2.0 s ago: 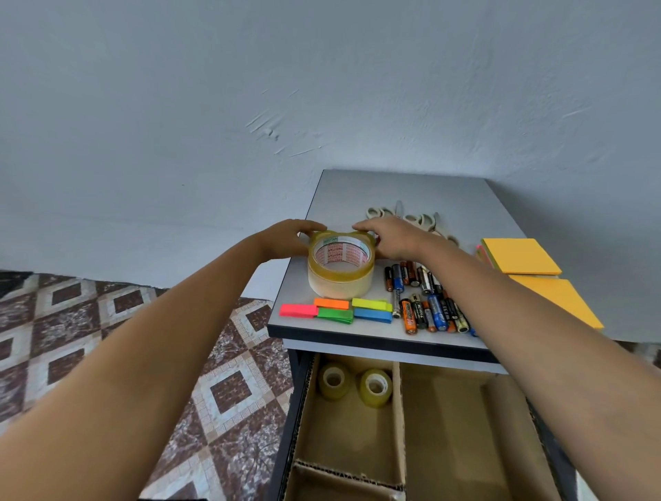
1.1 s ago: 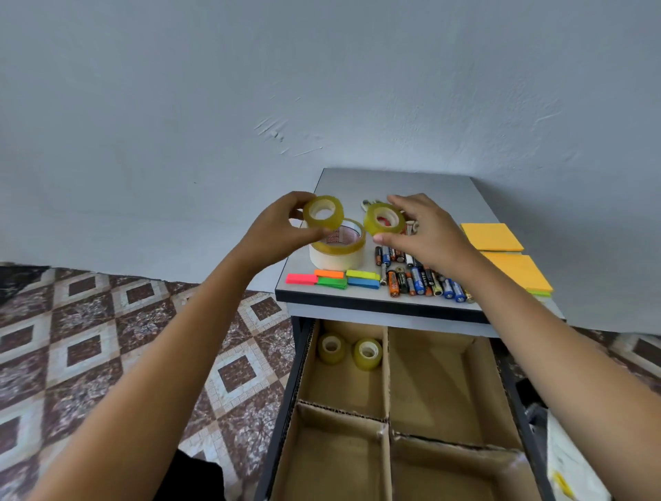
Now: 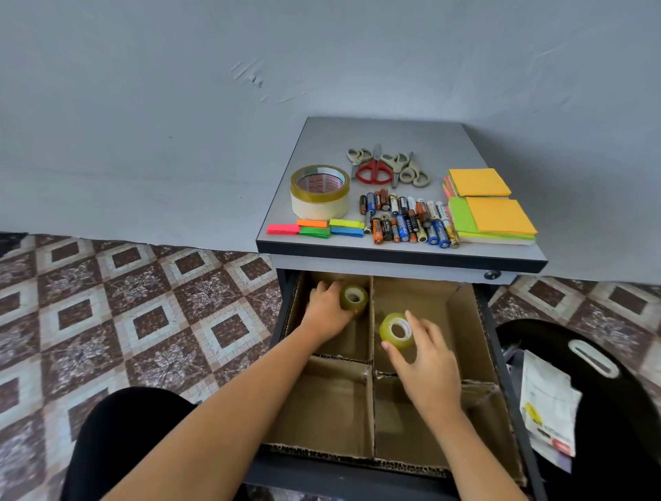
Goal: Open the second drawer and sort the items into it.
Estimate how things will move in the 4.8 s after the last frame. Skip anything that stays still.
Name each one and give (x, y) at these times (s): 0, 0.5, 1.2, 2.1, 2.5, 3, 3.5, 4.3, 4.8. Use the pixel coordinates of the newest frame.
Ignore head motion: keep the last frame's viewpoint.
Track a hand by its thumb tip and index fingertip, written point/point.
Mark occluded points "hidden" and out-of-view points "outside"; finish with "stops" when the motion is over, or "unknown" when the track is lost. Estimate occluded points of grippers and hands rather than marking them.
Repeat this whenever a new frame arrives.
small yellowish tape roll: (398, 330) (398, 331) (324, 303) hidden hidden (352, 298) stops
large thin clear tape roll: (319, 183) (319, 183) (319, 183) (319, 183) (319, 183) (319, 183) (320, 184) (350, 178) (397, 280)
left hand: (355, 309)/(343, 283) (352, 306)/(341, 279) (292, 325)/(279, 299) (290, 324)/(278, 297) (289, 324)/(278, 297) (282, 300)/(272, 273) (310, 199)/(295, 174) (333, 205)/(320, 195) (322, 216)/(310, 185)
right hand: (383, 342)/(407, 312) (385, 343)/(408, 313) (313, 310)/(323, 279) (348, 306)/(346, 289) (351, 298)/(347, 289) (340, 296)/(342, 275) (310, 189)/(340, 147) (332, 197)/(375, 145) (380, 309)/(425, 246)

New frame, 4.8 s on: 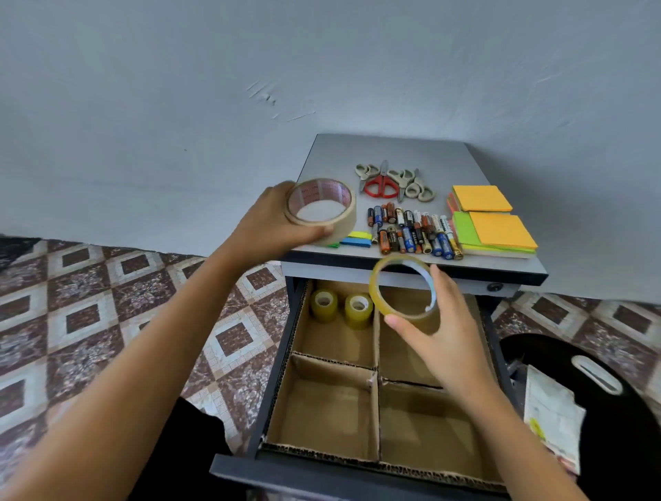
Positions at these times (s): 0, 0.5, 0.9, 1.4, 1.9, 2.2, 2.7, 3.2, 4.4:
cream masking tape roll: (321, 210) (341, 322) (343, 332) (334, 342) stops
large thin clear tape roll: (403, 288) (416, 348) (417, 350) (414, 352) (357, 317) (329, 325) (327, 337) stops
left hand: (333, 226)/(323, 196) (350, 353)/(327, 291) (335, 356)/(343, 302) (323, 350)/(350, 308) (308, 338)/(297, 304) (309, 337)/(291, 306) (307, 338)/(290, 307) (307, 338)/(290, 307) (405, 208)/(398, 209)
right hand: (386, 315)/(430, 256) (399, 375)/(441, 326) (399, 377)/(441, 328) (396, 377)/(437, 329) (349, 339)/(362, 289) (325, 346)/(325, 296) (329, 352)/(325, 300) (331, 352)/(329, 299) (456, 244)/(446, 247)

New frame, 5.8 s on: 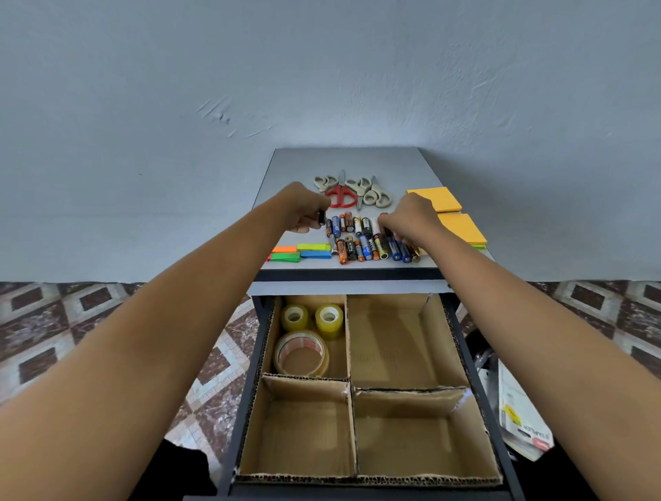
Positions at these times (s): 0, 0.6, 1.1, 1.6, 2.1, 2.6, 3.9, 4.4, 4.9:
black and copper batteries: (321, 217) (322, 228) (324, 227) (312, 223) (281, 209) (278, 212) (325, 427) (325, 459) (329, 470)
blue and orange batteries: (336, 225) (336, 225) (336, 225) (336, 225) (333, 228) (330, 226) (364, 406) stops
left hand: (327, 205)/(323, 211) (330, 226)/(322, 223) (332, 222)/(325, 221) (320, 218)/(310, 216) (287, 204)/(285, 205) (283, 212)/(282, 211) (334, 422)/(329, 417) (332, 458)/(338, 450) (331, 455)/(341, 457)
right hand: (385, 221)/(397, 227) (385, 203)/(390, 209) (380, 204)/(387, 210) (348, 208)/(357, 209) (335, 216)/(339, 217) (330, 219)/(339, 214) (363, 401)/(360, 391) stops

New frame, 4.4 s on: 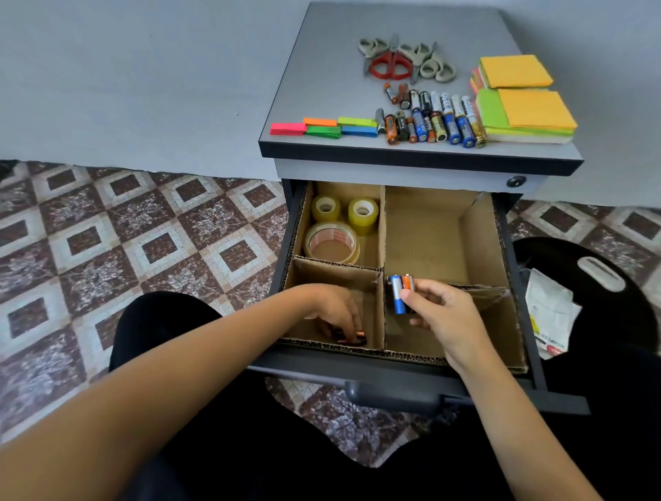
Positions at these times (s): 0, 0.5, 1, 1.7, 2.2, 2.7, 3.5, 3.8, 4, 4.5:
blue and orange batteries: (401, 292) (399, 292) (396, 293) (357, 283) (354, 331) (354, 335) stops
left hand: (357, 337)/(362, 332) (356, 335)/(365, 338) (335, 329)/(348, 337) (309, 259)/(323, 268) (298, 242)/(283, 219) (299, 242)/(284, 216) (299, 242)/(283, 218) (303, 228)/(295, 204) (333, 184)/(331, 163) (378, 108)/(358, 105)
right hand: (399, 289)/(396, 278) (398, 287)/(397, 275) (395, 290)/(393, 277) (351, 286)/(333, 273) (343, 323)/(332, 323) (345, 320)/(331, 328) (331, 298)/(322, 297) (361, 227)/(355, 225) (392, 157)/(387, 157) (436, 90)/(431, 101)

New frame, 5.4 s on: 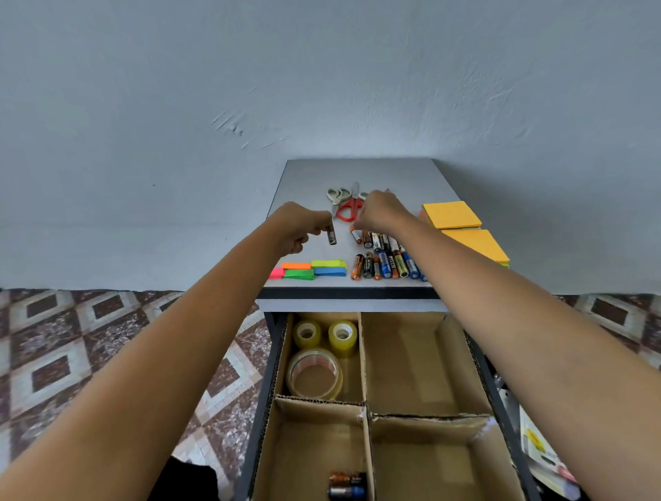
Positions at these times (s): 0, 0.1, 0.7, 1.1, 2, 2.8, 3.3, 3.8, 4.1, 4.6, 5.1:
grey and orange batteries: (332, 234) (329, 235) (349, 264) (359, 268) (307, 243) (311, 251) (330, 329) (338, 457) (346, 460) stops
orange and brown batteries: (362, 238) (362, 239) (365, 212) (379, 216) (364, 235) (349, 224) (375, 306) (386, 423) (385, 432) (386, 429) (384, 427)
left hand: (328, 223)/(323, 232) (321, 223)/(320, 231) (354, 257)/(344, 255) (365, 260)/(355, 262) (305, 241)/(307, 246) (312, 249)/(311, 253) (332, 324)/(332, 330) (338, 454)/(332, 459) (347, 457)/(347, 451) (324, 442)/(349, 447) (321, 438)/(336, 436)
right hand: (351, 225)/(364, 224) (348, 229)/(366, 225) (363, 215)/(371, 216) (379, 220)/(389, 224) (365, 226)/(375, 225) (343, 219)/(354, 217) (373, 305)/(371, 308) (385, 422)/(378, 423) (383, 429)/(377, 428) (385, 424)/(379, 427) (383, 423)/(377, 421)

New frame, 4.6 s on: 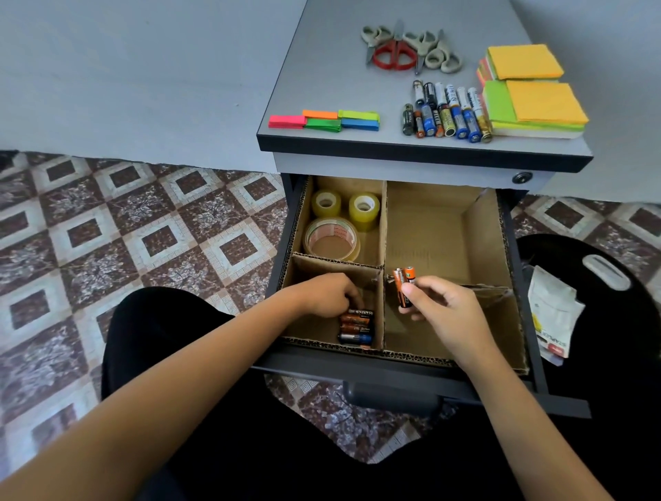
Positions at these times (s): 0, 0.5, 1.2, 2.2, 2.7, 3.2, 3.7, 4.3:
orange and brown batteries: (404, 287) (402, 284) (349, 296) (352, 299) (355, 300) stops
left hand: (338, 299)/(361, 307) (335, 295)/(349, 296) (302, 243)/(293, 215) (302, 242)/(292, 216) (302, 242)/(291, 215) (301, 242)/(291, 216) (301, 243)/(292, 216) (358, 149)/(363, 133)
right hand: (403, 284)/(396, 286) (401, 282)/(395, 280) (345, 298)/(349, 293) (349, 265)/(342, 265) (342, 287)/(333, 294) (352, 292)/(349, 303) (345, 285)/(331, 291) (424, 135)/(418, 140)

